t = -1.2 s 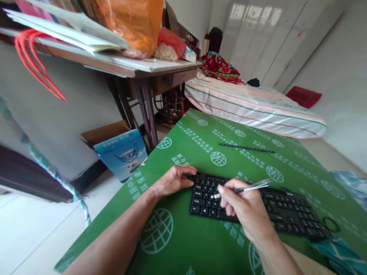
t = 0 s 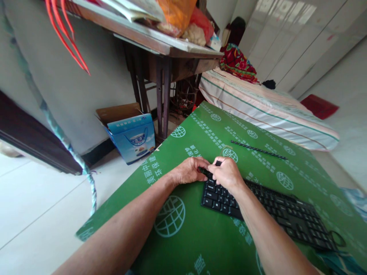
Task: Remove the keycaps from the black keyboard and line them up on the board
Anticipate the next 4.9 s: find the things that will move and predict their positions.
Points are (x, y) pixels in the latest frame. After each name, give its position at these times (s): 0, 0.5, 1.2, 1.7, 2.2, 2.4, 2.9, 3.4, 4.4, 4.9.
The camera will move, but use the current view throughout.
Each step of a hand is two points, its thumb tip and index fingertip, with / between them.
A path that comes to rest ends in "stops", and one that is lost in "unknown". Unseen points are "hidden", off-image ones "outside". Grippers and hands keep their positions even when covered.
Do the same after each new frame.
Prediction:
keycap puller with black handle and wire loops: (220, 163) (221, 165) (222, 164) (227, 168) (232, 168) (235, 167) (242, 168) (260, 179) (266, 190) (267, 191)
left hand: (206, 181)/(214, 175) (208, 180)/(215, 175) (211, 179)/(214, 175) (212, 177)/(216, 175) (213, 178)/(216, 177) (212, 177)/(216, 175) (214, 173)/(217, 171) (209, 165)/(211, 162) (202, 167)/(205, 164) (203, 168)/(206, 166)
right hand: (210, 167)/(212, 171) (213, 168)/(213, 171) (214, 169)/(216, 170) (216, 170)/(220, 172) (219, 171)/(223, 171) (220, 169)/(225, 170) (225, 165)/(230, 169) (239, 173)/(243, 180) (245, 185)/(248, 192) (246, 185)/(249, 192)

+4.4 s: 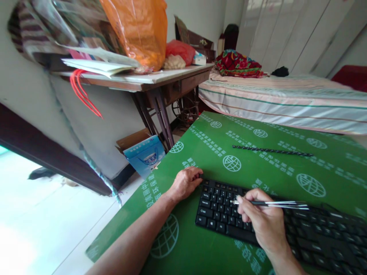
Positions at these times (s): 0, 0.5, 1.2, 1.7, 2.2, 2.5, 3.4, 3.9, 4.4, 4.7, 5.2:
keycap puller with black handle and wire loops: (265, 203) (265, 204) (267, 203) (267, 203) (267, 204) (267, 205) (265, 204) (261, 203) (257, 200) stops
black keycap: (198, 176) (199, 176) (198, 176) (199, 176) (198, 177) (188, 176) (202, 176) (209, 165) (229, 151) stops
left hand: (200, 180)/(202, 176) (200, 181)/(204, 178) (200, 180)/(204, 177) (200, 181)/(204, 176) (198, 184)/(202, 173) (190, 182)/(193, 173) (198, 182)/(205, 178) (207, 169)/(212, 166) (226, 154)/(230, 151) (228, 152)/(232, 148) (232, 154)/(231, 151)
right hand: (239, 198)/(245, 206) (239, 198)/(245, 206) (240, 197)/(247, 206) (240, 197)/(246, 205) (239, 198)/(246, 206) (239, 200)/(246, 208) (239, 200)/(245, 208) (237, 198)/(243, 206) (235, 193)/(241, 204) stops

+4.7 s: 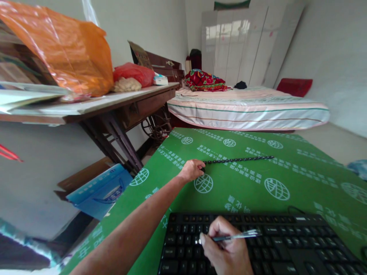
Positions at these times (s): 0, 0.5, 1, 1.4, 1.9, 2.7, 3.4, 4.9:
keycap puller with black handle and wire loops: (227, 238) (226, 238) (225, 238) (225, 239) (224, 239) (231, 238) (233, 243) (229, 241)
left hand: (201, 173)/(205, 168) (206, 175)/(204, 172) (206, 177)/(204, 171) (204, 175)/(206, 170) (205, 175)/(205, 171) (207, 177)/(207, 172) stops
right hand: (202, 236)/(213, 247) (201, 236)/(213, 247) (202, 236)/(212, 247) (202, 236)/(212, 247) (202, 237)/(212, 248) (205, 238)/(215, 254) (207, 243)/(216, 254) (202, 236)/(212, 252)

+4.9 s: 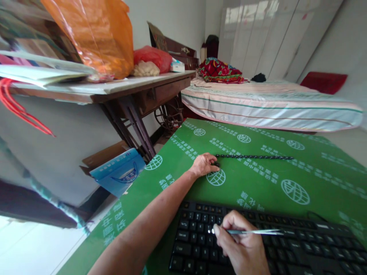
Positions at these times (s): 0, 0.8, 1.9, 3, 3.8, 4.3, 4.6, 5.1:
left hand: (219, 170)/(217, 163) (215, 166)/(218, 163) (218, 165)/(218, 162) (216, 164)/(217, 160) stops

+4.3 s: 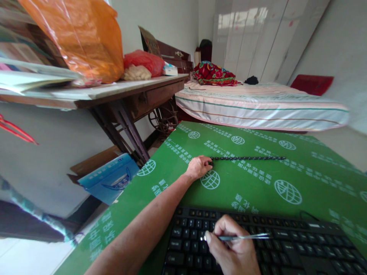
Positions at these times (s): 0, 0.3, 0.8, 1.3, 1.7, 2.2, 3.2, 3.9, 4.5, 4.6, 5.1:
keycap puller with black handle and wire loops: (234, 238) (234, 238) (234, 237) (233, 236) (237, 238) (232, 242) (196, 212) (198, 215) (199, 220) (202, 218) (202, 214)
left hand: (210, 167)/(212, 163) (210, 167)/(211, 163) (209, 167)/(210, 164) (209, 167)/(210, 164) (206, 169)/(207, 166) (178, 232)/(183, 217) (181, 243)/(187, 227) (185, 232)/(190, 225) (185, 231)/(189, 224) (185, 230)/(190, 223) (185, 226)/(190, 219)

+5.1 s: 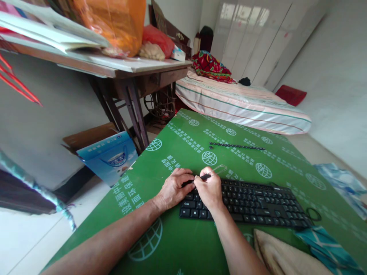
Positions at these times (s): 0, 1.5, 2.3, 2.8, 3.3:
keycap puller with black handle and wire loops: (208, 176) (249, 169) (215, 159) (217, 154) (218, 147)
black keycap: hidden (212, 156) (208, 155) (211, 149) (211, 148)
left hand: (193, 185)/(197, 181) (212, 159)/(214, 159) (209, 160)/(210, 157) (200, 142)/(201, 144) (193, 139)/(193, 139)
right hand: (198, 177)/(201, 180) (235, 164)/(239, 173) (213, 161)/(209, 157) (214, 155)/(212, 155) (214, 148)/(214, 148)

